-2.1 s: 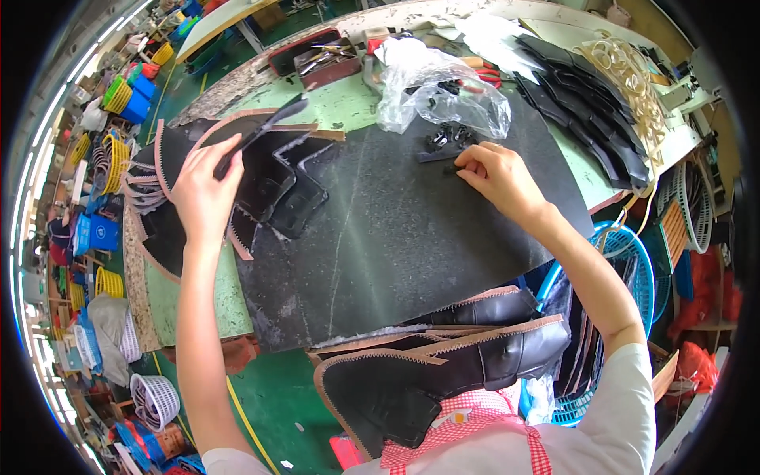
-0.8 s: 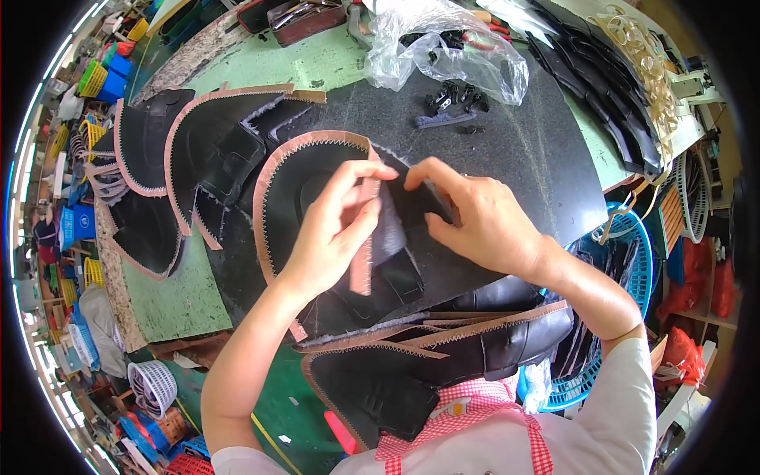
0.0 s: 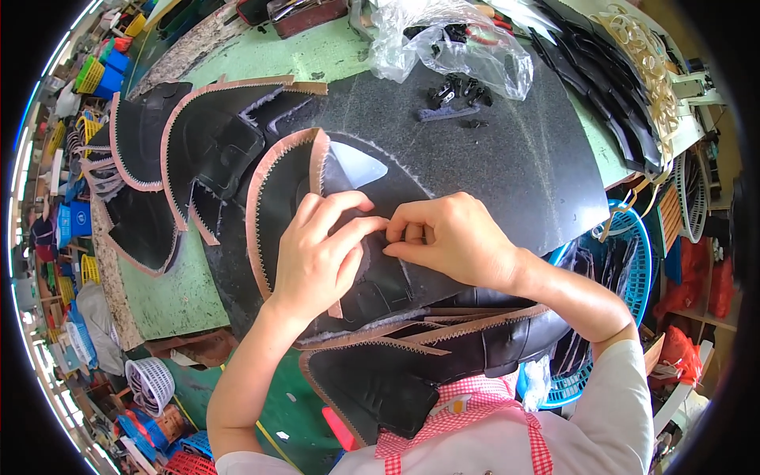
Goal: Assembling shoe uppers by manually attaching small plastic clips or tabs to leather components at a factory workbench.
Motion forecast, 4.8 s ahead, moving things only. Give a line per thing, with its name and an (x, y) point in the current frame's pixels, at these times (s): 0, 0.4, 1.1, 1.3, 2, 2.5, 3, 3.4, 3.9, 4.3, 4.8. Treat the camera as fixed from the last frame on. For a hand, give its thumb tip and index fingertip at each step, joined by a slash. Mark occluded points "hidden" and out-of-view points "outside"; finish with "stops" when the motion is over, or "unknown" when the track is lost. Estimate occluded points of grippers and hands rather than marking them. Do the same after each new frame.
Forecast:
black leather shoe vamp with tan trim: (315, 223) (318, 223) (327, 226) (326, 226) (314, 229) (316, 233) (332, 232) (333, 233) (332, 229) stops
black leather heel panel with tan trim: hidden hidden hidden hidden (570, 83) (541, 168) (535, 204) (539, 225) (534, 224) (523, 222) (521, 222)
small black clip: (473, 123) (471, 123) (378, 211) (376, 224) (386, 240) (393, 232) (422, 235) (426, 232) (421, 232) (415, 227) (415, 222)
left hand: (360, 237)/(373, 218) (372, 244)/(374, 224) (371, 242)/(366, 202) (371, 243)/(366, 203) (369, 234)/(365, 229) (373, 229)/(371, 223) (397, 236)/(404, 225) (402, 239)/(409, 223) (400, 241)/(407, 222) (396, 242)/(400, 222) (396, 229)/(396, 220)
right hand: (395, 254)/(401, 242) (476, 130)/(474, 119) (392, 212)/(388, 206) (395, 223)/(387, 215) (572, 111)/(562, 79) (567, 205)/(567, 182) (512, 204)/(512, 170) (486, 240)/(480, 208) (476, 243)/(467, 211) (463, 235)/(456, 201) (461, 234)/(455, 198)

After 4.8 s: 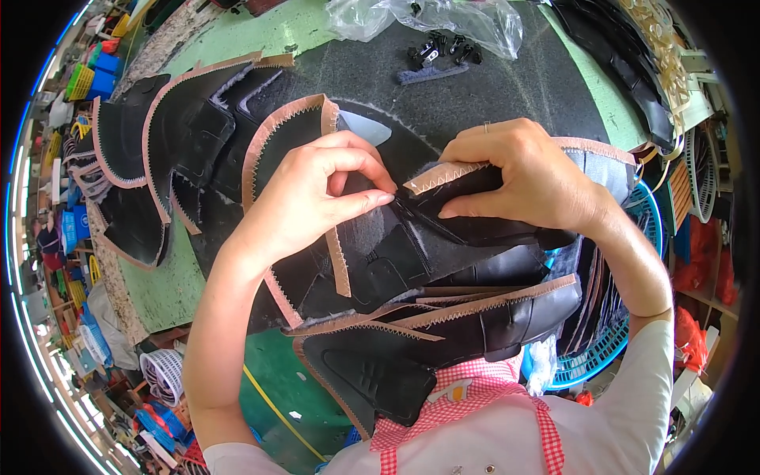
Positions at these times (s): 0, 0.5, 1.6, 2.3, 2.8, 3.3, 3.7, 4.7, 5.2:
black leather shoe vamp with tan trim: (321, 202) (320, 202) (312, 190) (309, 195) (342, 383) (368, 364) stops
black leather shoe vamp with tan trim: (192, 121) (192, 121) (192, 121) (192, 121) (192, 121) (185, 134) (280, 142) (332, 189) (328, 191)
black leather heel panel with tan trim: (522, 194) (520, 189) (511, 180) (483, 218) (462, 355) (501, 337) stops
left hand: (382, 203)/(381, 194) (379, 191)/(378, 183) (374, 172)/(368, 165) (370, 176)/(362, 168) (327, 353)/(317, 348) (230, 164)/(217, 115) (294, 223)/(303, 169) (397, 195)/(441, 160) (414, 169)/(425, 160)
right hand: (454, 208)/(446, 166) (432, 225)/(410, 193) (404, 209)/(405, 191) (474, 223)/(484, 153) (437, 369)/(429, 314) (479, 274)/(468, 260) (486, 123)/(475, 110) (455, 202)/(459, 195) (447, 186)/(454, 178)

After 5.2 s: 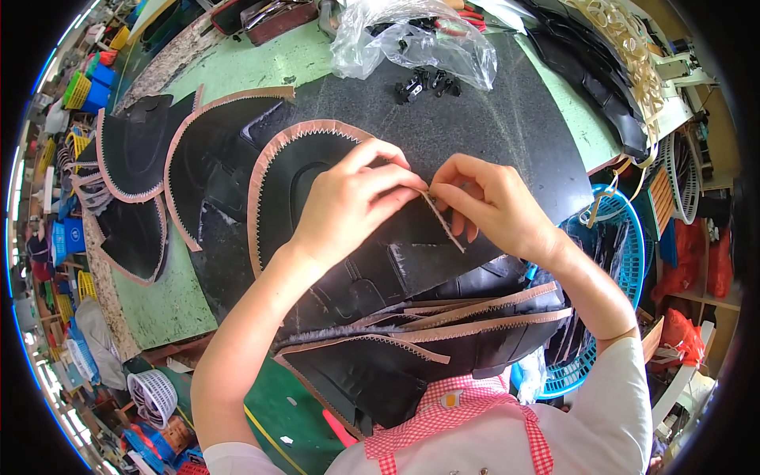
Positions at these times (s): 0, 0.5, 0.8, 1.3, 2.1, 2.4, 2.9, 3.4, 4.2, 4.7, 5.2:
black leather shoe vamp with tan trim: (323, 214) (311, 224) (311, 239) (315, 235) (310, 237) (315, 239) (308, 248) (323, 233) stops
black leather heel panel with tan trim: hidden hidden hidden hidden hidden hidden (611, 93) (521, 182) (517, 192) (517, 191) (515, 186)
small black clip: hidden hidden hidden (414, 93) (383, 224) (390, 230) (375, 242) (397, 234) stops
left hand: (402, 193)/(412, 184) (356, 187)/(345, 185) (346, 243)/(369, 214) (372, 238)/(368, 224) (370, 243)/(367, 211) (363, 237)/(370, 224) (366, 235)/(366, 223) (377, 231)/(376, 218) (382, 248)/(382, 225) stops
right hand: (432, 206)/(438, 199) (386, 250)/(391, 236) (400, 255)/(397, 243) (425, 100)/(420, 86) (390, 220)/(390, 228) (415, 227)/(410, 222) (605, 96)/(601, 74) (512, 196)/(505, 139) (463, 231)/(460, 204) (461, 231)/(458, 206) (449, 228)/(450, 202)

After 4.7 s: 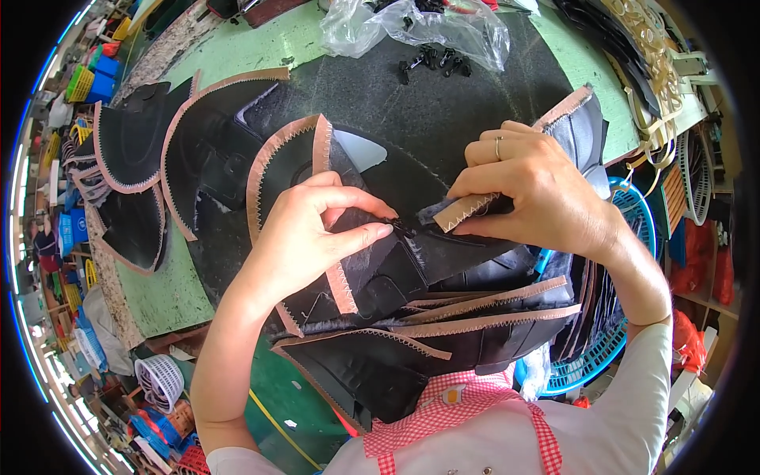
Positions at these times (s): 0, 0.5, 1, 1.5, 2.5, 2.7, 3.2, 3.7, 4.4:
black leather shoe vamp with tan trim: (318, 222) (320, 221) (322, 218) (347, 198) (349, 182) (332, 185) (304, 180) (298, 185) (291, 214)
black leather heel panel with tan trim: (528, 182) (527, 176) (528, 177) (521, 169) (508, 158) (510, 160) (470, 188) (480, 196) (475, 232)
left hand: (382, 238)/(384, 212) (380, 237)/(381, 210) (381, 231)/(379, 209) (412, 198)/(408, 193) (411, 179)/(409, 174) (397, 185)/(398, 174) (366, 162)/(356, 153) (351, 164)/(343, 143) (303, 311)/(347, 284)
right hand: (467, 223)/(465, 196) (454, 219)/(455, 191) (456, 219)/(454, 188) (460, 222)/(436, 199) (442, 205)/(437, 206) (427, 201)/(424, 194) (468, 219)/(463, 166) (474, 223)/(482, 145) (466, 266)/(470, 176)

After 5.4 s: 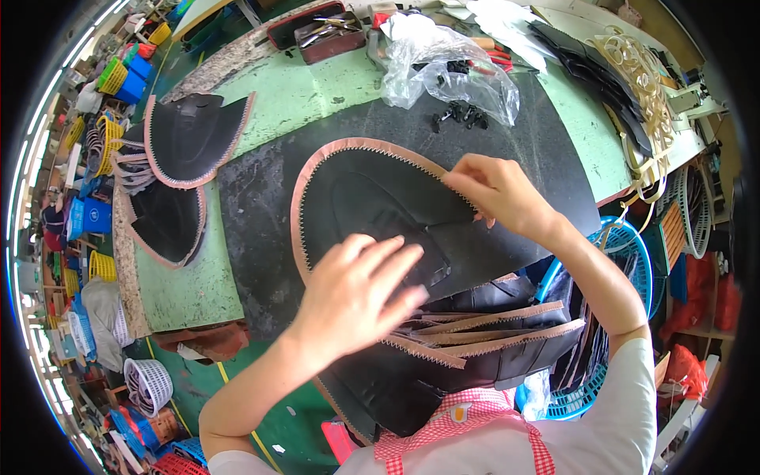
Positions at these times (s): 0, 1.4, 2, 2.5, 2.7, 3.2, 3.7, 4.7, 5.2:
black leather shoe vamp with tan trim: (368, 214) (353, 239) stops
small black clip: hidden (434, 124) (417, 199) (405, 240) (405, 236) (406, 238) (409, 244) (402, 242) (399, 240)
left hand: (407, 282)/(413, 243) (394, 261)/(398, 239) (397, 262)/(396, 222) (398, 254)/(395, 221) (399, 255)/(394, 220) (398, 255)/(392, 211) (397, 250)/(399, 218) (400, 250)/(397, 236) (403, 246)/(398, 233)
right hand: (452, 182)/(456, 185) (424, 247)/(424, 240) (430, 195)/(421, 192) (420, 239)/(411, 233) (418, 230)/(409, 226) (419, 240)/(410, 227) (425, 250)/(424, 238) (411, 236)/(415, 231) (408, 235)/(414, 225)

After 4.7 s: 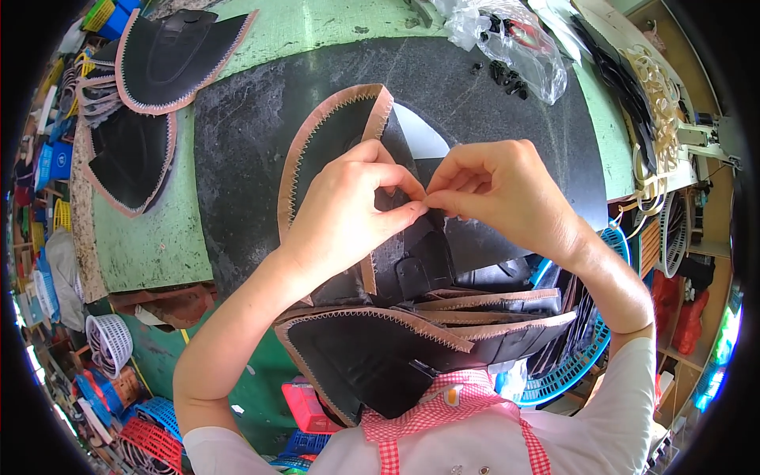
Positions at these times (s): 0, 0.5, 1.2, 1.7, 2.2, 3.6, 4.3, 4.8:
black leather shoe vamp with tan trim: (356, 192) (360, 195) (358, 195) (354, 192) (361, 195) (373, 185) stops
black leather heel panel with tan trim: hidden hidden hidden hidden hidden (609, 117) (530, 217) (523, 208)
small black clip: (429, 204) (428, 201) (438, 204) (435, 206) (430, 223) (452, 209) stops
left hand: (415, 211)/(414, 195) (419, 208)/(415, 192) (420, 207)/(429, 187) (418, 201)/(416, 186) (409, 211)/(407, 200) (423, 217)/(430, 195) unknown
right hand: (437, 198)/(440, 192) (435, 196)/(442, 185) (453, 228)/(454, 199) (446, 223)/(452, 199) (576, 130)/(579, 94) (613, 136)/(616, 106) (526, 225)/(541, 209) (517, 213)/(527, 200)

